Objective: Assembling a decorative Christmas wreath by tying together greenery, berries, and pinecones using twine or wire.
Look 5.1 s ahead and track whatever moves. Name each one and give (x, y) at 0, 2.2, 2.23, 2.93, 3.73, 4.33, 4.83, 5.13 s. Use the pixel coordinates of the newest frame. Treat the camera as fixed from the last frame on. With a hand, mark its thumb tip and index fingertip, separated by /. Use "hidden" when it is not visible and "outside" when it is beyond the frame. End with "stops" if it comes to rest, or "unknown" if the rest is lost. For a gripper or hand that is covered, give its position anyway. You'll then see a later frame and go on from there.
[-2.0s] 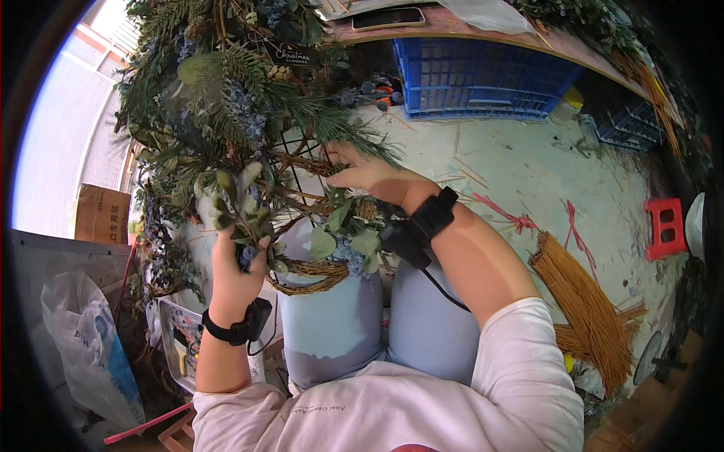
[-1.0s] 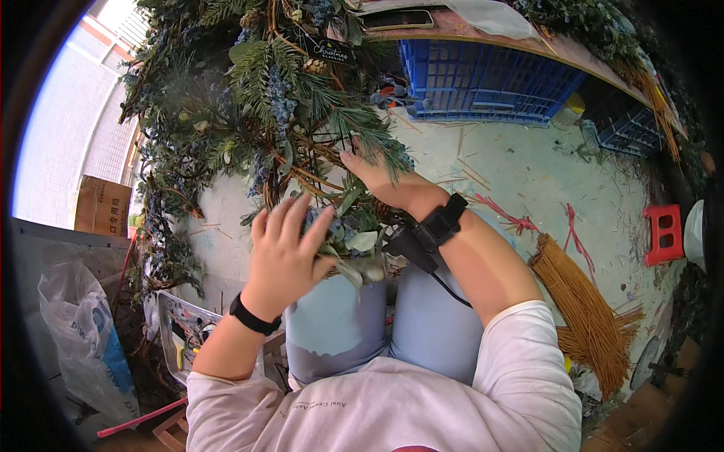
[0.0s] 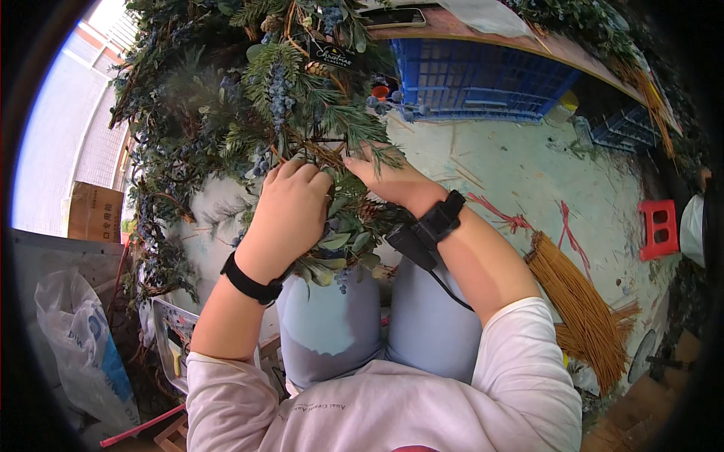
twig cone decoration with greenery, blue berries and tag: (315, 147) (294, 172) (291, 174) (308, 172) (284, 202) (284, 198) (285, 196) (293, 190)
left hand: (324, 198)/(325, 183) (254, 241)/(255, 216) (257, 248)/(259, 219) (289, 207)/(286, 168) (256, 237)/(242, 204) (261, 240)/(246, 202) (266, 231)/(252, 194) unknown
right hand: (347, 159)/(343, 153) (324, 235)/(316, 219) (325, 236)/(315, 219) (356, 199)/(344, 194) (351, 238)/(336, 226) (343, 213)/(345, 200) (327, 268)/(312, 225) (330, 204)/(323, 195)

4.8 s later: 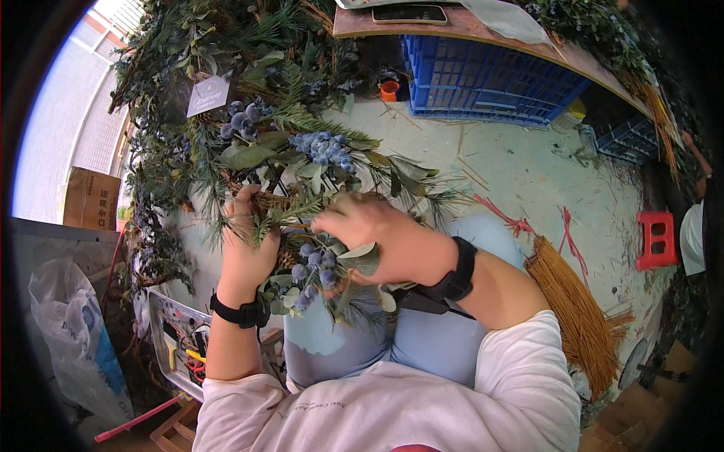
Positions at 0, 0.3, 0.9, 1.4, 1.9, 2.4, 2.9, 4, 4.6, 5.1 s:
twig cone decoration with greenery, blue berries and tag: (294, 192) (301, 186) (304, 188) (305, 193) (306, 193) (306, 193) (302, 192) (290, 177) (293, 173) (267, 179)
right hand: (338, 271)/(324, 225) (341, 203)/(333, 193) (365, 214)/(337, 215) (354, 246)/(337, 238) (349, 246)/(330, 243) (351, 247)/(331, 245) (345, 260)/(322, 240) (321, 225)/(297, 219) (330, 226)/(315, 219) (330, 194)/(336, 188)

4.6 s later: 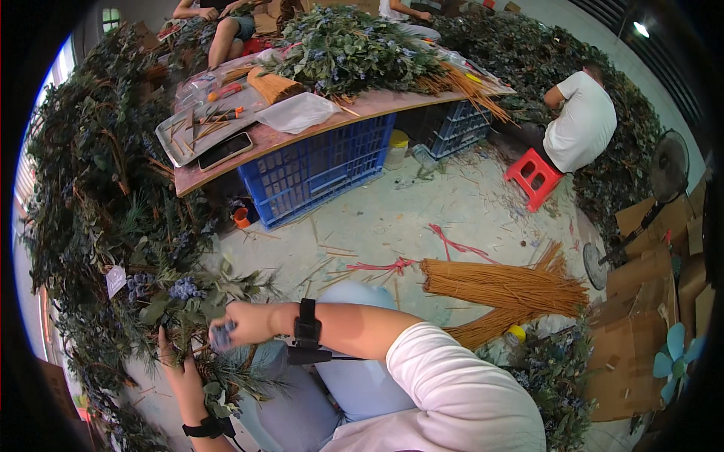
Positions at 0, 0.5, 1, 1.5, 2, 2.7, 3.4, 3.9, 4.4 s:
twig cone decoration with greenery, blue berries and tag: (190, 322) (177, 335) (186, 324) (186, 322) (184, 323) (200, 317) (197, 283) (202, 317) (221, 294)
left hand: (186, 356)/(163, 326) (173, 374)/(147, 343) (179, 363)/(155, 332) (178, 364)/(154, 332) (178, 362)/(153, 331) (187, 354)/(165, 323) (221, 362)/(203, 333) (181, 367)/(155, 335) (208, 405)/(197, 365)
right hand: (233, 349)/(221, 350) (228, 329)/(230, 322) (237, 341)/(240, 329) (217, 338)/(202, 330) (220, 339)/(203, 333) (254, 309)/(237, 299) (230, 286)/(232, 281) (219, 293)/(236, 299) (238, 287)/(241, 279)

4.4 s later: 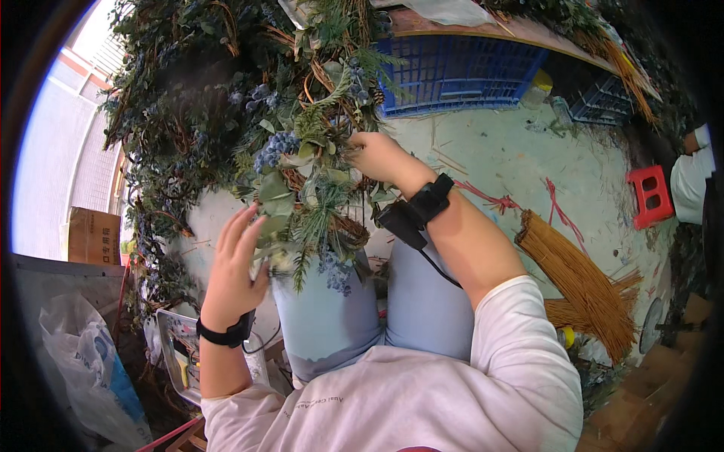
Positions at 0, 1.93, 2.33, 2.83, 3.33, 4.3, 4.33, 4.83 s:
twig cone decoration with greenery, blue berries and tag: (319, 158) (603, 409) (543, 431) (564, 388) stops
long twig swag with leaves and blue berries: hidden hidden hidden hidden (190, 145) (210, 140) (214, 140) (262, 181)
left hand: (254, 268)/(262, 222) (365, 288)/(385, 264) (340, 289)/(351, 268) (283, 299)/(282, 278) (208, 189)/(193, 174) (189, 152)/(185, 154) (193, 153)/(189, 154) (313, 213)/(309, 207)
right hand: (341, 155)/(347, 149) (539, 403)/(536, 403) (555, 377)/(553, 378) (331, 213)/(332, 201) (313, 222)/(316, 213) (314, 225)/(320, 209) (315, 225)/(322, 209) (312, 237)/(318, 211)

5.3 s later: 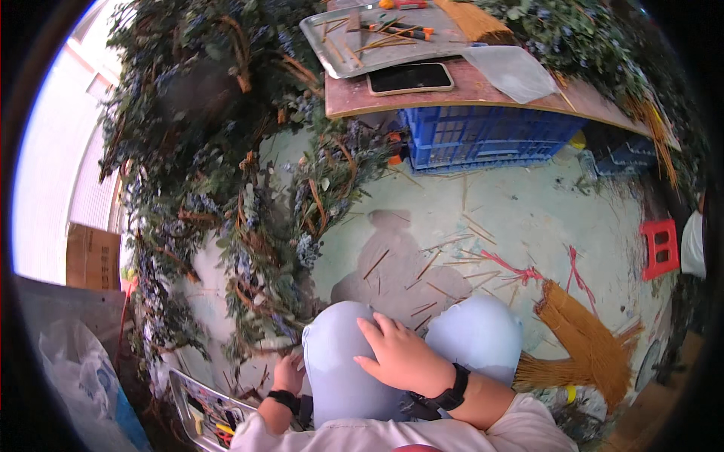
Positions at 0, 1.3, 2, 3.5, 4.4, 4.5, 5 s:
long twig swag with leaves and blue berries: (258, 277) (250, 232) (210, 223) (361, 201) (413, 170) (423, 170) (426, 192)
left hand: (298, 359)/(299, 350) (278, 274)/(266, 273) (209, 292)/(209, 281) (391, 232)/(379, 218) (333, 329)/(330, 304) (332, 337)/(339, 311) (205, 361)/(189, 351)
right hand: (366, 357)/(370, 320) (356, 344)/(363, 316) (356, 353)/(359, 327) (360, 234)/(364, 231) (410, 204)/(410, 206) (429, 210)/(424, 214) (433, 232)/(441, 237)

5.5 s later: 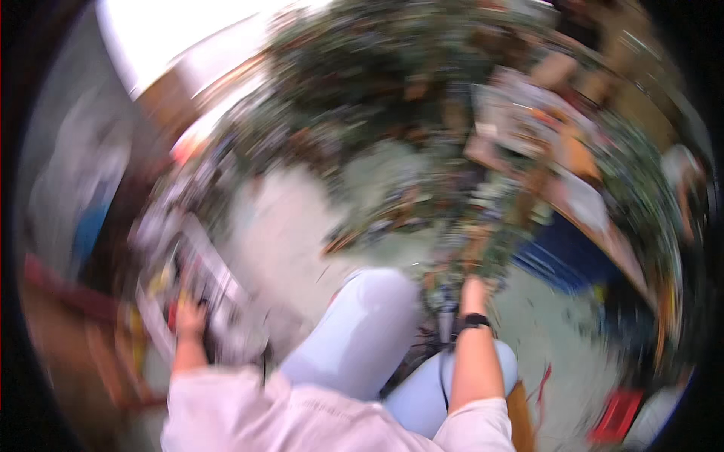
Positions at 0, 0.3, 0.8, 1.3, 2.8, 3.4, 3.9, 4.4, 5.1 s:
long twig swag with leaves and blue berries: (492, 232) (486, 229) (481, 224) (474, 220) (465, 215) (443, 219) (461, 213) (477, 240) (508, 267)
black paper tag: hidden (209, 309) (209, 309) (209, 309) hidden hidden hidden (186, 286) (500, 247)
short black cable: hidden (195, 300) (195, 300) (195, 300) (212, 306) (209, 297) (200, 297) (216, 300) hidden
left hand: (200, 312)/(185, 289) (205, 352)/(204, 350) (224, 341)/(218, 336) (168, 322)/(173, 324) (208, 311)/(199, 311) (194, 307)/(183, 302) (174, 298)/(172, 294) (187, 296)/(180, 299) (471, 254)/(489, 248)
right hand: (461, 274)/(465, 274) (478, 268)/(488, 269) (472, 269)/(477, 272) (471, 268)/(469, 275) (464, 272)/(467, 274) (446, 276)/(457, 272) (454, 259)/(466, 263) (467, 276)/(472, 279) (541, 276)/(537, 268)

